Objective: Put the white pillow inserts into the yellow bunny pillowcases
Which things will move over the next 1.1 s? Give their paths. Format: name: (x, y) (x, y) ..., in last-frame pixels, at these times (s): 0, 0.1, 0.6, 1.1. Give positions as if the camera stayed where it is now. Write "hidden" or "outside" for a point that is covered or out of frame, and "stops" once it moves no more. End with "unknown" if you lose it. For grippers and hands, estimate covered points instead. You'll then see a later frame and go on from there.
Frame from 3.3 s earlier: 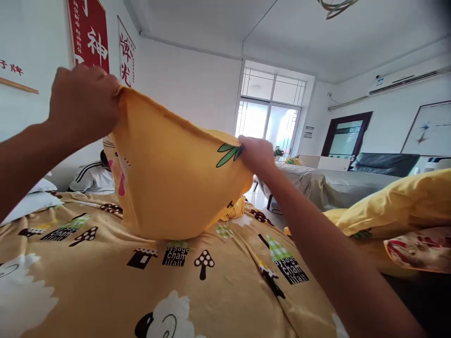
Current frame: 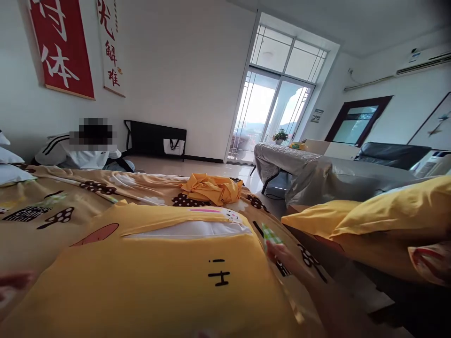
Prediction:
pillow in yellow bunny pillowcase: (159, 272) (159, 272) (163, 264) (168, 253)

